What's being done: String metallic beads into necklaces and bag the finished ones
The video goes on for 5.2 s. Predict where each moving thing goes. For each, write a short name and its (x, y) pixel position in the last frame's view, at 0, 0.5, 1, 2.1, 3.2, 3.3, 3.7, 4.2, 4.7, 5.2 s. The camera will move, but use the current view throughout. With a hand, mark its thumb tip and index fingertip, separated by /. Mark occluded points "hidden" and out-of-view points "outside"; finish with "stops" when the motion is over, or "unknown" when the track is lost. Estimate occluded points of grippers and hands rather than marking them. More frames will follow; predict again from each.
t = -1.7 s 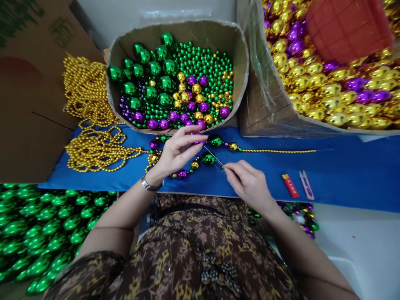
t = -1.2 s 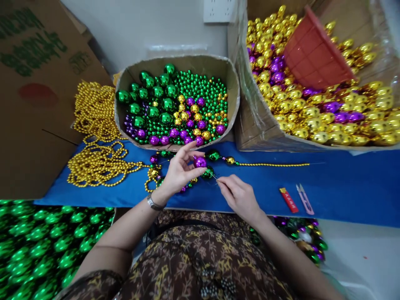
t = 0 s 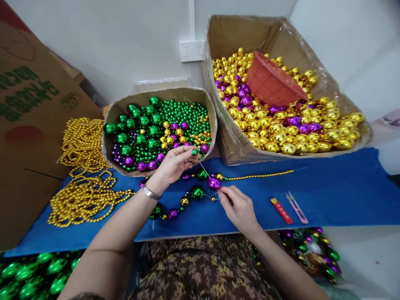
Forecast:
long beading needle: (204, 170) (203, 172) (201, 175) (200, 178) (203, 174) (201, 173) (202, 175) (213, 190) (212, 178) (213, 179)
small green bead: (194, 152) (193, 158) (191, 160) (189, 165) hidden hidden hidden hidden (213, 178) (213, 180)
large gold bead: hidden hidden hidden hidden (188, 151) (188, 155) (189, 158) (195, 169) (207, 169) (208, 171)
left hand: (193, 151)/(196, 149) (191, 156)/(193, 156) (190, 160)/(190, 156) (187, 165)/(191, 160) (187, 149)/(187, 146) (185, 151)/(186, 149) (186, 155)/(189, 155) (196, 169)/(196, 162) (192, 160)/(198, 156) (149, 152)/(153, 151)
right hand: (221, 193)/(217, 193) (219, 194)/(216, 194) (218, 196)/(214, 195) (218, 197)/(214, 197) (219, 194)/(215, 192) (218, 195)/(214, 193) (218, 195)/(213, 193) (219, 195)/(215, 188) (220, 192)/(222, 183) (220, 195)/(222, 185)

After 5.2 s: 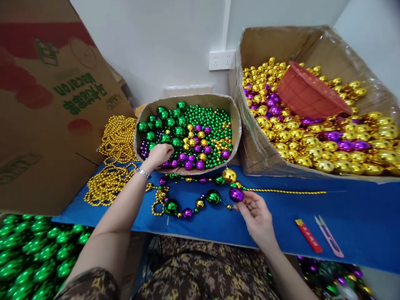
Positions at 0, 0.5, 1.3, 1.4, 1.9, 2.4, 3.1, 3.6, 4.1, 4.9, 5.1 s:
long beading needle: (233, 185) (231, 186) (227, 189) (224, 190) (207, 173) (207, 173) (231, 186) (255, 198) (256, 187) (274, 188) (287, 183)
multicolored bead necklace: (199, 204) (199, 204) (199, 204) (199, 204) (199, 204) (199, 204) (173, 205) (171, 197) (171, 201) (202, 204) (202, 204)
large purple bead: (236, 195) (234, 196) (231, 198) (229, 199) (226, 199) (226, 199) (235, 211) (211, 199) stops
small green bead: (233, 186) (231, 186) (227, 189) (224, 190) (220, 190) (219, 190) hidden hidden hidden hidden hidden
large gold bead: (229, 176) (226, 176) (222, 179) (218, 180) (213, 181) (213, 181) (232, 203) (258, 218) (258, 218) (258, 219) (230, 207)
small purple bead: hidden hidden hidden (184, 145) (201, 164) (202, 166) hidden hidden hidden hidden (236, 210)
left hand: (172, 150)/(175, 150) (166, 139)/(169, 136) (176, 141)/(177, 135) (182, 144)/(183, 140) (200, 161)/(202, 160) (201, 160)/(204, 162) (230, 196)/(233, 195) (267, 198)/(266, 200) (253, 188)/(257, 179) (250, 234)/(256, 225) (247, 224)/(250, 211)
right hand: (240, 202)/(242, 193) (237, 202)/(240, 194) (236, 206)/(237, 196) (234, 206)/(235, 197) (234, 207)/(233, 197) (235, 207)/(233, 197) (238, 217)/(236, 206) (255, 209)/(248, 200) (259, 204)/(252, 201) (270, 209)/(264, 205) (283, 206)/(275, 203)

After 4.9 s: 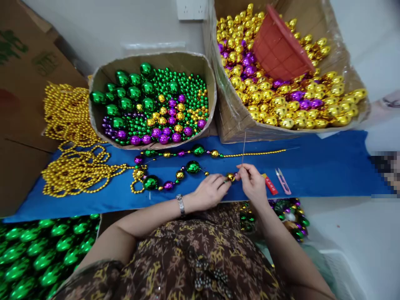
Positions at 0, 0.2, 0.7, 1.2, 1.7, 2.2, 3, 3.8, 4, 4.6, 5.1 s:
long beading needle: (244, 150) (254, 143) (310, 146) (279, 144) (241, 139) (232, 149) (224, 150) (209, 160) (205, 160) (204, 162) (209, 164)
multicolored bead necklace: (180, 175) (180, 175) (172, 171) (165, 168) (163, 169) (159, 167) stops
large gold bead: (230, 178) (204, 174) stops
large green bead: hidden hidden hidden hidden hidden hidden hidden (187, 133) (188, 138) (187, 135) (199, 148)
left hand: (225, 192)/(229, 184) (223, 185)/(225, 174) (201, 175)/(202, 169) (201, 175)/(204, 165) (224, 173)/(224, 174) (208, 168)/(205, 167) unknown
right hand: (240, 168)/(236, 166) (250, 163)/(244, 163) (295, 159)/(287, 162) (272, 162)/(265, 161) (240, 162)/(233, 162) (232, 167)/(228, 166) (228, 171)/(223, 167) (221, 176)/(214, 172) (220, 177)/(213, 174) stops

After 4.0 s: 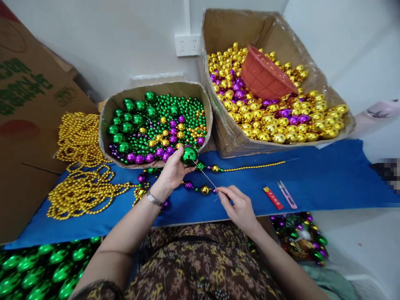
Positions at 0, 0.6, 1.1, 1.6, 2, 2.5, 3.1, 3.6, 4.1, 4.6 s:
long beading needle: (206, 176) (205, 178) (210, 180) (202, 167) (208, 160) (208, 160) (202, 167) (201, 167) (217, 174) (218, 170)
multicolored bead necklace: (181, 183) (181, 183) (181, 183) (181, 183) (181, 183) (181, 183) (181, 183) (181, 183) (181, 183) (167, 183)
large green bead: (189, 156) (187, 153) (199, 165) (207, 174) (219, 175) (219, 175) (212, 178) (213, 179) (222, 181) (221, 182)
small gold bead: hidden hidden hidden hidden hidden hidden (194, 155) (194, 157) (215, 174) hidden
left hand: (183, 145)/(190, 148) (181, 145)/(185, 148) (197, 163)/(194, 153) (200, 166)/(202, 156) (187, 129)/(188, 127) (195, 131)/(195, 131) (193, 153)/(195, 153) (194, 157)/(194, 152) (215, 171)/(215, 172) (218, 162)/(220, 163)
right hand: (221, 193)/(215, 190) (219, 195)/(213, 191) (219, 192)/(214, 189) (221, 189)/(216, 188) (226, 188)/(223, 188) (226, 187)/(222, 188) (222, 190)/(217, 190) (222, 191)/(218, 191) (229, 187)/(226, 186) (221, 179)/(216, 176)

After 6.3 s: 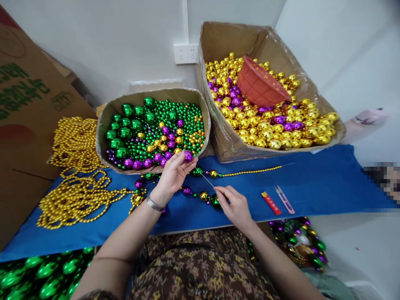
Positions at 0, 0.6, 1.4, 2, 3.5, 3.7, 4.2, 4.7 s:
long beading needle: (208, 179) (212, 183) (206, 167) (207, 169) (251, 175) (289, 170) (284, 183) (292, 179)
multicolored bead necklace: (179, 190) (179, 190) (179, 190) (179, 190) (174, 185) (174, 185) (171, 185) (175, 184)
large purple bead: (188, 156) (206, 174) (216, 181) (214, 182) hidden hidden (228, 181) (228, 181)
small green bead: hidden hidden (192, 148) (196, 156) hidden hidden hidden hidden
left hand: (186, 152)/(187, 155) (200, 166)/(201, 160) (191, 148)/(192, 143) (195, 156)/(193, 153) (243, 179)/(240, 181) (241, 179)/(237, 182) (239, 168)/(234, 174) (237, 163)/(237, 174)
right hand: (218, 192)/(212, 189) (219, 191)/(214, 189) (222, 191)/(218, 189) (221, 191)/(217, 189) (253, 171)/(251, 174) (285, 166)/(282, 172) (296, 175)/(294, 182) (257, 177)/(253, 173)

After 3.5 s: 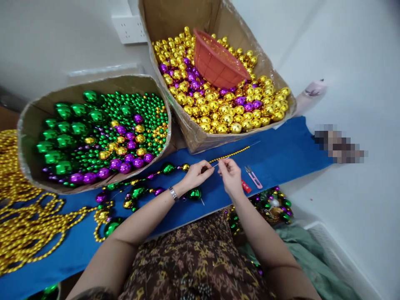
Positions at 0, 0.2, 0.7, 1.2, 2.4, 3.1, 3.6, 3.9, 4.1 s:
long beading needle: (216, 165) (251, 152) (252, 163) stops
multicolored bead necklace: (138, 193) (138, 193) (137, 193) (138, 193) (136, 194) (131, 200) (135, 200) (138, 200) (130, 205)
large green bead: (195, 194) (195, 194) (195, 194) (195, 194) (195, 194) (200, 185) (196, 187) (195, 188) (193, 189)
large purple bead: hidden hidden (198, 174) (199, 174) (189, 171) hidden hidden hidden hidden
left hand: (213, 169)/(211, 171) (211, 169)/(208, 172) (206, 159)/(204, 165) (203, 155)/(207, 165) (188, 153)/(195, 156) (206, 193)/(203, 177) unknown
right hand: (220, 159)/(220, 162) (249, 149)/(247, 154) (261, 154)/(260, 160) (225, 164)/(222, 161) (200, 178)/(198, 173) (201, 175)/(200, 174) unknown

